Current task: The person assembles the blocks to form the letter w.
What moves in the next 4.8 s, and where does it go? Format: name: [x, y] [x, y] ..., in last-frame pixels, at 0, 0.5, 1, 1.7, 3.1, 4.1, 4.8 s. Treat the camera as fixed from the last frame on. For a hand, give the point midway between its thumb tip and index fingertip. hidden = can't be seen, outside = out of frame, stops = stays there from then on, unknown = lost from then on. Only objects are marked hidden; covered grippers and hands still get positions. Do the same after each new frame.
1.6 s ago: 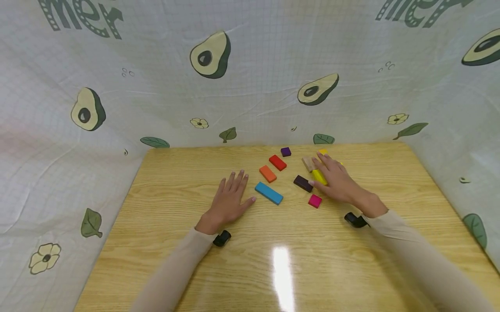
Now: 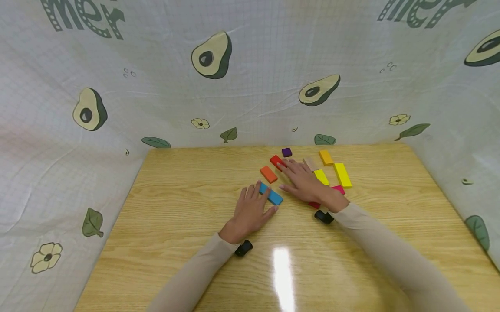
long blue block: [271, 195] [270, 196] [268, 197] [239, 192] [213, 191] stops
orange block: [269, 174] [269, 174] [268, 175] [268, 175] [268, 176] [239, 178] [219, 172]
left hand: [275, 199] [274, 200] [273, 202] [244, 197] [214, 194] stops
right hand: [281, 176] [274, 176] [269, 177] [268, 177] [268, 177] [237, 178] [217, 172]

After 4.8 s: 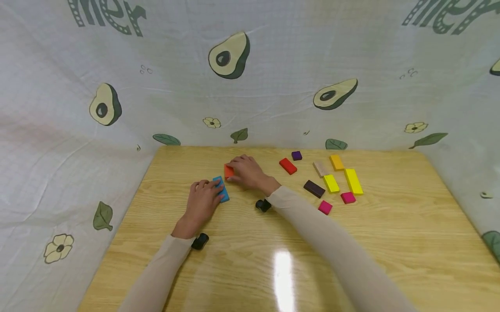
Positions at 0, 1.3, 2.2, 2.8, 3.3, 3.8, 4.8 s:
orange block: [229, 172] [216, 171] stops
right hand: [226, 172] [213, 170] [222, 170] [260, 174] [290, 184] [316, 195] [329, 212]

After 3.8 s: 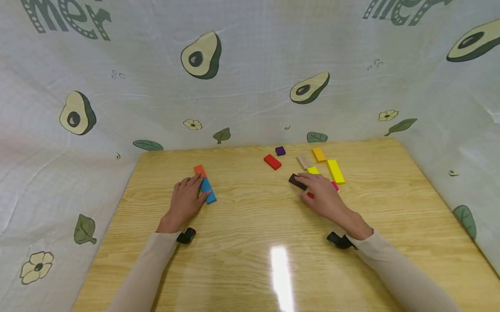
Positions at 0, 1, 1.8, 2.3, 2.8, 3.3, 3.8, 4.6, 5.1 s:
pink square block: [311, 196] [310, 199] [310, 199] [300, 198] [274, 201] [252, 203] [237, 204] [225, 203] [221, 203]
right hand: [300, 188] [314, 203] [313, 202] [302, 201] [276, 205] [253, 207] [236, 207] [224, 206] [220, 205]

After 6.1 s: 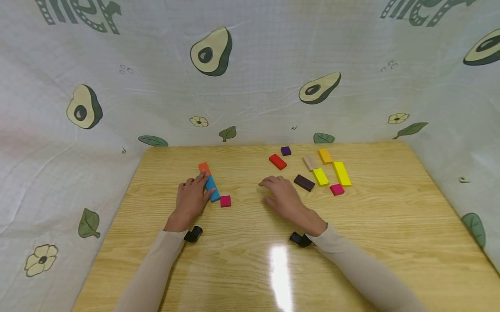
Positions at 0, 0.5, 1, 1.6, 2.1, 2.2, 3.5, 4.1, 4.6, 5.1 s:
dark brown block: [304, 183] [304, 183] [303, 183] [301, 185] [301, 186] [301, 186] [264, 187] [246, 187] [239, 188] [236, 188]
right hand: [262, 194] [294, 187] [308, 189] [306, 193] [307, 188] [306, 187] [264, 190] [245, 189] [238, 189] [236, 190]

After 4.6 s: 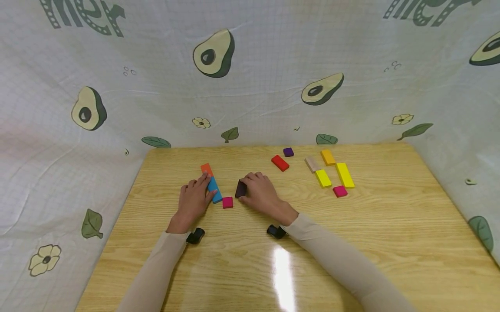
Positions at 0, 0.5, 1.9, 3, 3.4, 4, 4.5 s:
red block: [280, 163] [280, 163] [280, 163] [280, 165] [273, 169] [253, 170] [245, 170]
right hand: [240, 191] [238, 191] [283, 166] [280, 166] [271, 170] [250, 171] [242, 170]

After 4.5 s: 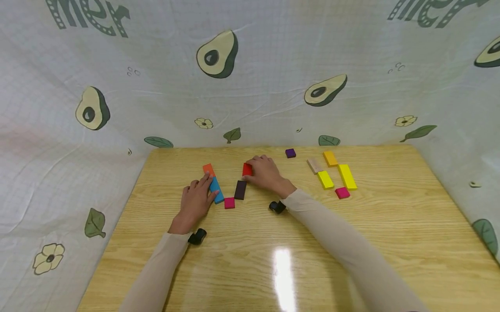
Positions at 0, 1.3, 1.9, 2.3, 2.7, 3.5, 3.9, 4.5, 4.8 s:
left hand: [214, 186] [214, 186] [214, 186] [214, 186] [214, 186] [214, 186] [217, 185] [241, 185] [242, 186]
right hand: [244, 171] [243, 170] [243, 172] [242, 173] [242, 174] [279, 178] [293, 179] [295, 173] [293, 171]

